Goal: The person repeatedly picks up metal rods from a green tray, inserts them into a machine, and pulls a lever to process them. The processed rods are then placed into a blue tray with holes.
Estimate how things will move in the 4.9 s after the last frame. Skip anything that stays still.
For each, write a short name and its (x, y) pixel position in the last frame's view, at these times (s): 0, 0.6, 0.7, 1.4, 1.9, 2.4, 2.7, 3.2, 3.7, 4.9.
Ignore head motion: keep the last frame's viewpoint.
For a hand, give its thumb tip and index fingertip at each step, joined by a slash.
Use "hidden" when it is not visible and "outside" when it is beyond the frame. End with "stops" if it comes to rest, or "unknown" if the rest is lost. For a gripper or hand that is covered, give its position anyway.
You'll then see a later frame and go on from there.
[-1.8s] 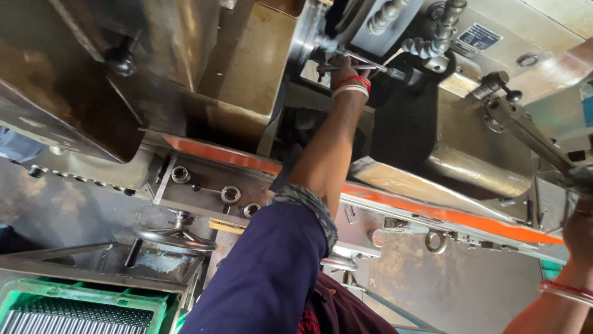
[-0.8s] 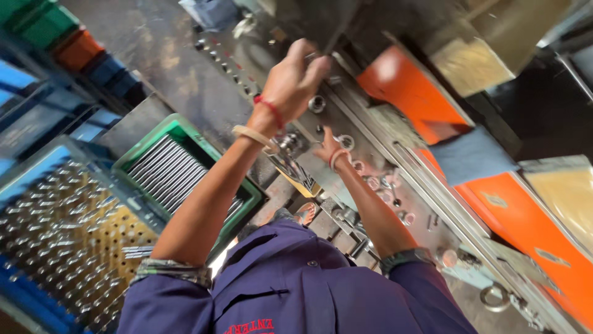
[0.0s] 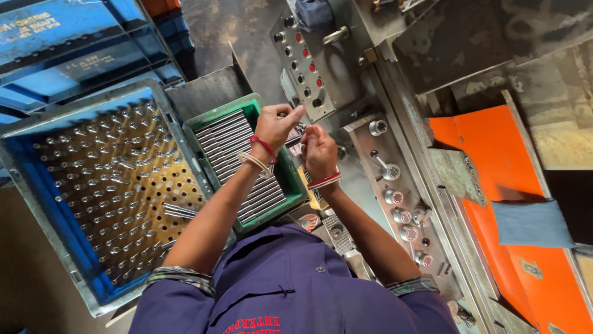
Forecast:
shiny metal rod: hidden (202, 168) (184, 186) hidden hidden hidden hidden hidden hidden hidden
shiny metal rod: hidden hidden hidden (163, 184) (243, 200) (263, 210) (277, 217) hidden hidden (587, 212)
small metal driving clamp: (287, 117) (168, 138) (127, 144) (121, 186) (227, 190) (264, 196) (262, 198) (260, 209) (211, 173) hidden
small metal hex key: (298, 129) hidden hidden hidden hidden (289, 206) (286, 215) (281, 229) hidden hidden
left hand: (305, 105)/(299, 120) (170, 113)/(183, 130) (143, 126)/(149, 139) (145, 178)/(143, 181) (228, 171)/(232, 179) (284, 191)/(277, 190) (282, 199)/(282, 206) (284, 207)/(275, 221) (212, 154)/(216, 157) outside
right hand: (310, 123)/(304, 138) (211, 174)/(208, 171) (203, 192)/(200, 189) (203, 192)/(198, 174) (251, 210)/(261, 209) (288, 221)/(288, 223) (287, 237)/(287, 230) (281, 245)/(292, 264) (350, 265)/(348, 276) outside

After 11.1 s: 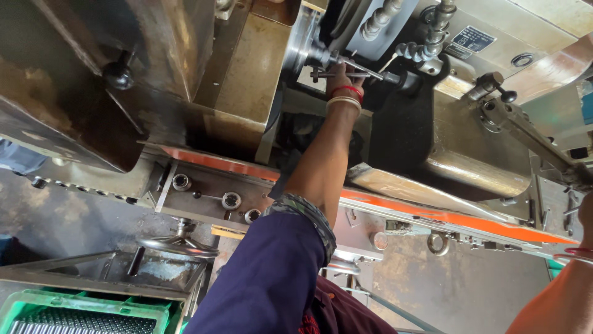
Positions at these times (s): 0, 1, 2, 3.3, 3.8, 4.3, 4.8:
shiny metal rod: (347, 75) (349, 75) hidden hidden outside outside hidden
small metal driving clamp: (316, 75) (318, 78) hidden outside outside outside outside
small metal hex key: hidden hidden hidden (55, 333) outside hidden hidden
left hand: (337, 46)/(336, 45) (334, 43)/(338, 39) (350, 49)/(354, 52) (23, 323)/outside outside outside outside
right hand: (582, 184)/(573, 195) outside/(589, 215) (483, 236)/(481, 226) (70, 321)/outside outside outside outside

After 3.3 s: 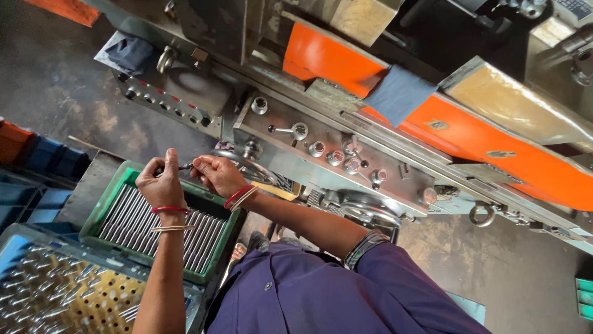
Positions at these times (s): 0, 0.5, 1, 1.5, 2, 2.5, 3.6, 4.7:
shiny metal rod: hidden (158, 249) (116, 295) hidden hidden hidden hidden hidden
shiny metal rod: hidden hidden hidden hidden (133, 257) (190, 245) hidden (201, 241)
small metal driving clamp: (163, 171) (132, 204) outside (48, 292) (94, 267) (172, 234) (181, 241) (180, 225)
small metal hex key: (185, 167) (158, 201) hidden hidden hidden hidden (213, 245) outside
left hand: (169, 149)/(172, 169) (144, 188)/(149, 202) (5, 290)/(35, 291) (77, 279)/(78, 283) (85, 256)/(118, 267) (159, 216)/(174, 217) (197, 226)/(208, 235) (177, 208)/(177, 202)
right hand: (197, 160)/(195, 175) (171, 202)/(166, 201) (147, 284)/(148, 277) (170, 279)/(161, 270) (161, 257)/(174, 250) (203, 260)/(210, 249) (223, 253)/(241, 261) outside

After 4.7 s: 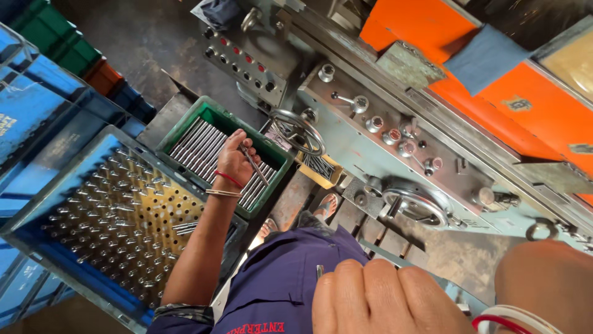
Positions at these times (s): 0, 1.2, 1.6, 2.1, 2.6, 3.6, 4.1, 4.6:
shiny metal rod: (256, 167) (229, 154) (362, 93) (539, 12) (548, 14) (564, 15) (565, 13) (556, 15)
small metal driving clamp: (242, 147) (217, 121) outside hidden hidden hidden hidden hidden
left hand: (243, 129)/(243, 126) (223, 110)/(225, 113) outside outside (563, 3)/(554, 6) outside outside outside
right hand: (372, 297)/(369, 305) (435, 244)/(442, 245) outside outside outside outside outside outside

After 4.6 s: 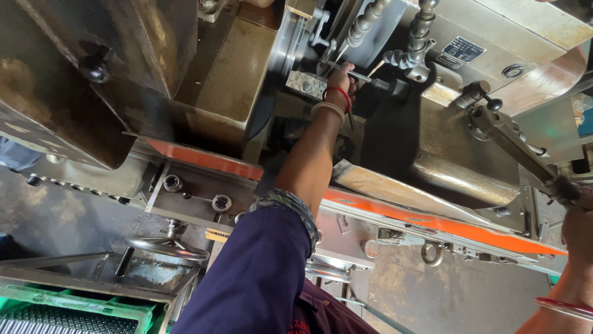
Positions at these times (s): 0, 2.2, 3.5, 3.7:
shiny metal rod: (352, 74) (335, 82) hidden hidden
shiny metal rod: (350, 116) (347, 73) (265, 119) hidden
small metal driving clamp: (324, 63) (303, 82) (132, 139) (8, 249)
left hand: (354, 48)/(357, 64) (320, 56)/(323, 53) (150, 144)/(138, 124) (18, 222)/(29, 230)
right hand: (580, 196)/(573, 195) (566, 197)/(571, 203) (163, 224)/(161, 197) (131, 246)/(142, 231)

